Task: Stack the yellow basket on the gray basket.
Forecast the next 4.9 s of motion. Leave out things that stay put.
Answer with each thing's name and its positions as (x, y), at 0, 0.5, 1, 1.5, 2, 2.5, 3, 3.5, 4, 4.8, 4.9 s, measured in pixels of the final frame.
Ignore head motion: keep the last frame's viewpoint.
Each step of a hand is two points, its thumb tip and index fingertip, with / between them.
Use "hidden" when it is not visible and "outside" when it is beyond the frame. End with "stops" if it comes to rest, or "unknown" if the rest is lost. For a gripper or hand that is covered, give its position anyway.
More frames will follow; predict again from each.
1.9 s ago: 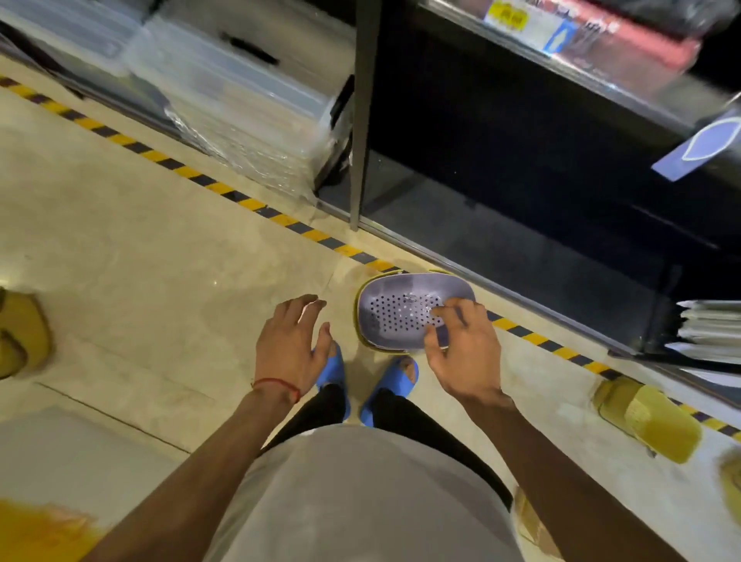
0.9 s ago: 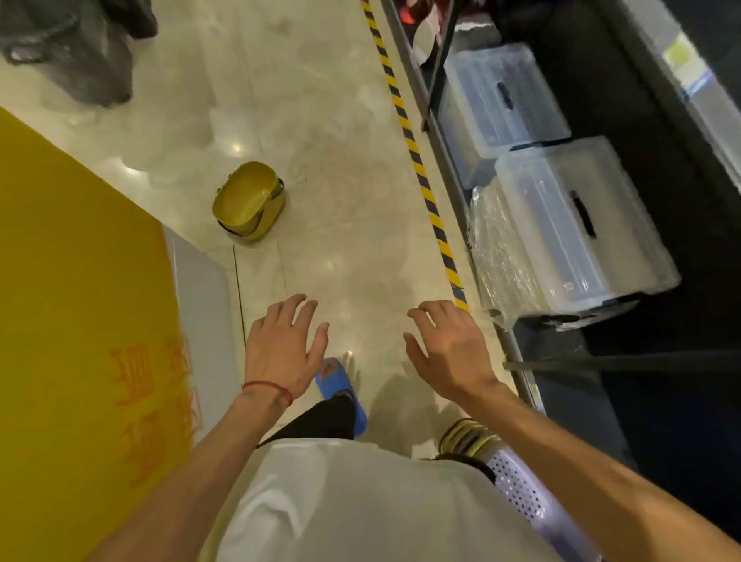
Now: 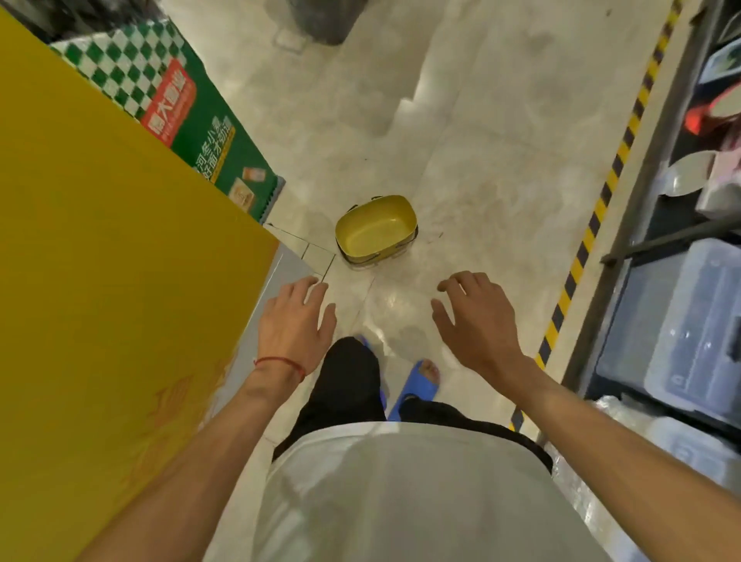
yellow oval basket with round holes: (376, 229) (376, 229) (376, 229) (374, 236) (379, 232) (368, 238) (363, 317) (346, 557) outside outside outside
left hand: (330, 306)/(320, 289) (335, 212)/(329, 210) (339, 233)/(329, 234) (333, 236)/(336, 242) (321, 224)/(330, 228) (297, 266)/(313, 264) (326, 419)/(339, 403) outside outside outside outside
right hand: (442, 302)/(449, 291) (409, 191)/(415, 190) (410, 204)/(416, 202) (406, 199)/(407, 212) (421, 185)/(419, 202) (400, 162)/(394, 178) (348, 220)/(355, 243) (276, 494)/(292, 511) outside outside outside

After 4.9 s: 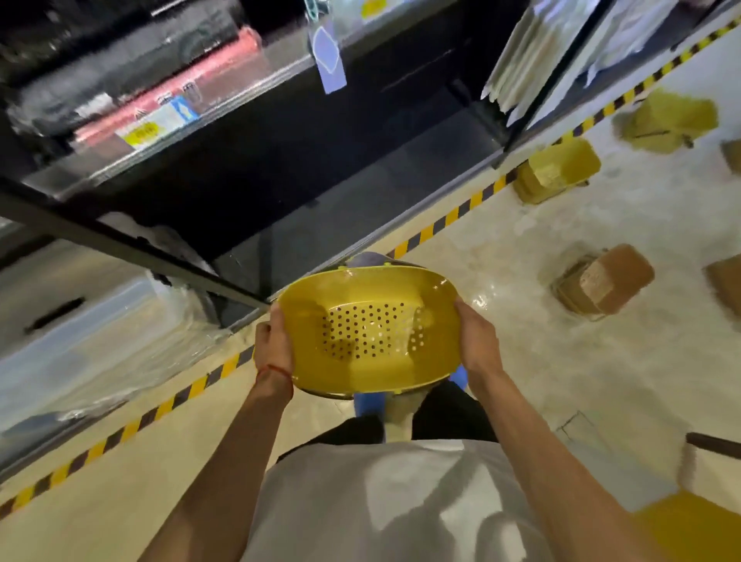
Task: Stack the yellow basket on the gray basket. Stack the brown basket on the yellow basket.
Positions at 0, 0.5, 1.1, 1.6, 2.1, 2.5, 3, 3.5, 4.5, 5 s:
yellow oval basket with round holes: (369, 329) (373, 297) (359, 305) (364, 308) (363, 307) (356, 299) stops
left hand: (272, 307)/(275, 314) (294, 328)/(305, 338) (301, 347)/(309, 347) (326, 352)/(325, 352) (325, 351)/(329, 352) (343, 333)/(328, 332) (432, 317)/(419, 306) (585, 312)/(571, 295) outside outside
right hand: (459, 298)/(441, 307) (418, 222)/(409, 235) (387, 242)/(381, 253) (379, 252)/(378, 258) (380, 250)/(378, 258) (416, 277)/(408, 271) (501, 303)/(499, 297) (655, 340)/(654, 326) outside outside

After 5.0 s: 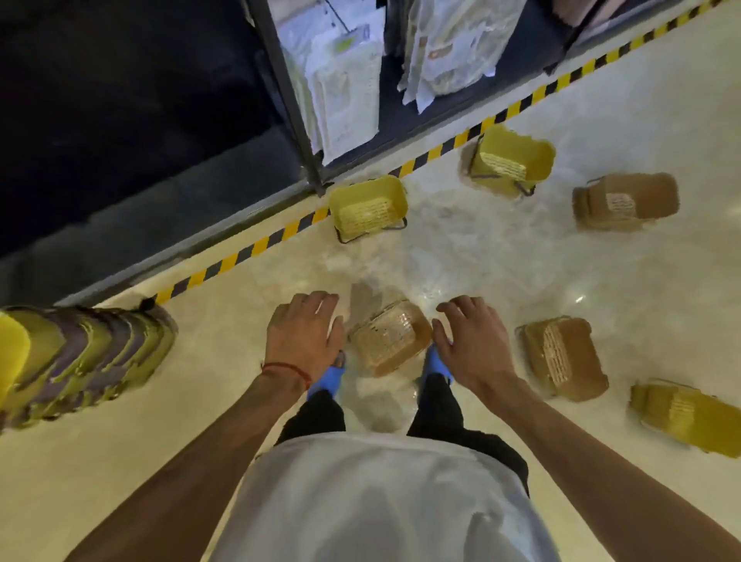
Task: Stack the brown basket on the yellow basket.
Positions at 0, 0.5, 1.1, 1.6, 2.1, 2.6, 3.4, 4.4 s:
brown slotted basket: (390, 337) (390, 337) (390, 337) (388, 340) (369, 360) (295, 394) (28, 446) outside
left hand: (335, 319)/(330, 302) (377, 374)/(362, 367) (366, 373)/(354, 371) (355, 356)/(358, 357) (315, 384)/(328, 383) (200, 460)/(225, 445) outside outside
right hand: (441, 322)/(446, 314) (462, 323)/(466, 317) (425, 326)/(426, 316) (416, 313)/(420, 320) (407, 320)/(409, 330) (342, 331)/(343, 340) outside/(12, 392) outside

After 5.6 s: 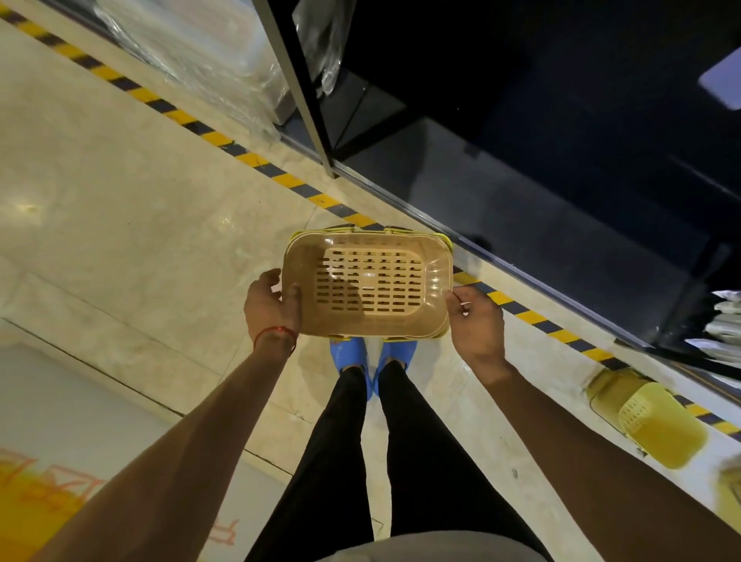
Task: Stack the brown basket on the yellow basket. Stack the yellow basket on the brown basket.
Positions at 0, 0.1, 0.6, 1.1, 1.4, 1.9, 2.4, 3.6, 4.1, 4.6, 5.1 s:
brown slotted basket: (367, 284) (367, 285) (359, 263) stops
yellow slotted basket: (651, 418) (651, 418) (651, 418) (651, 418) (651, 418) (651, 418) (651, 418) (647, 418) (671, 446) outside outside
left hand: (294, 282)/(279, 273) (302, 283)/(284, 269) (367, 370)/(367, 333) (566, 557)/(576, 507) outside outside outside (636, 396)/(619, 382) (668, 412)/(662, 416) outside outside
right hand: (447, 299)/(447, 297) (452, 304)/(456, 297) (521, 427)/(528, 409) outside outside outside outside (703, 449)/(685, 444) (734, 483)/(710, 470) outside outside

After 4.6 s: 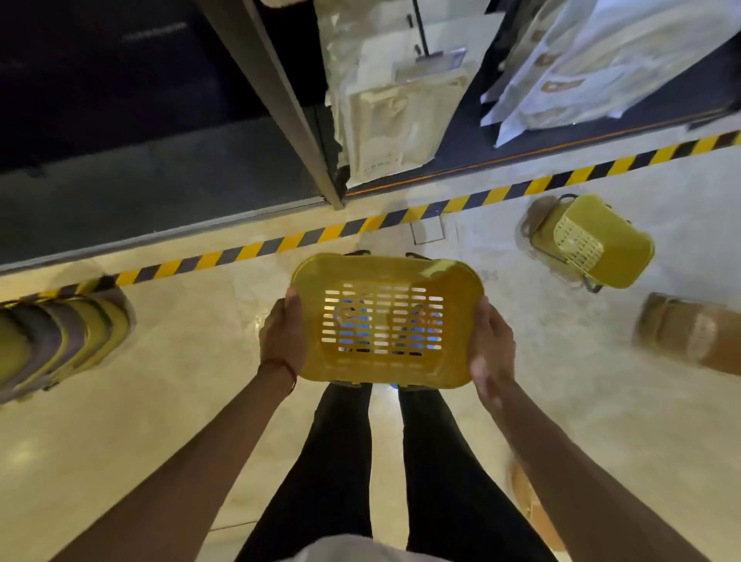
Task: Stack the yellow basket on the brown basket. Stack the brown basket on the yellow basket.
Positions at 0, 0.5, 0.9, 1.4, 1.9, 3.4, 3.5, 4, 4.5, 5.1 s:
yellow slotted basket: (386, 321) (332, 370) (194, 478) outside outside outside outside outside outside outside
left hand: (287, 288)/(302, 297) (131, 420)/(178, 406) outside outside outside outside outside outside outside outside
right hand: (485, 294)/(455, 307) (472, 310)/(441, 313) (274, 389)/(257, 423) outside outside outside outside outside outside outside

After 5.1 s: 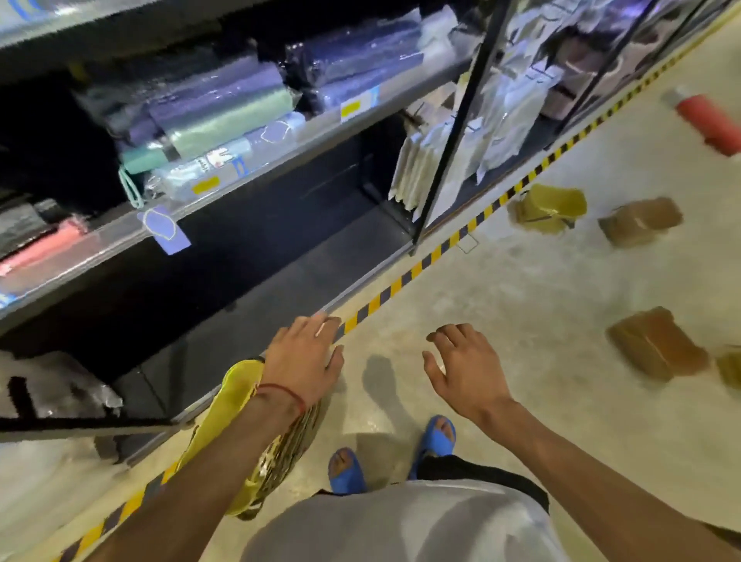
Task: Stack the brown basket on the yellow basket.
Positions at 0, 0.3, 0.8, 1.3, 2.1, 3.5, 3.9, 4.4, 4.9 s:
brown slotted basket: (658, 344) (658, 344) (658, 344) (658, 344) (658, 344) (702, 342) outside outside outside
left hand: (339, 346)/(335, 325) (465, 323)/(458, 300) (654, 287)/(640, 270) outside outside (690, 302)/(687, 313) outside outside outside
right hand: (431, 353)/(435, 346) (532, 356)/(534, 352) (717, 338)/(713, 336) outside outside outside/(730, 370) outside outside outside

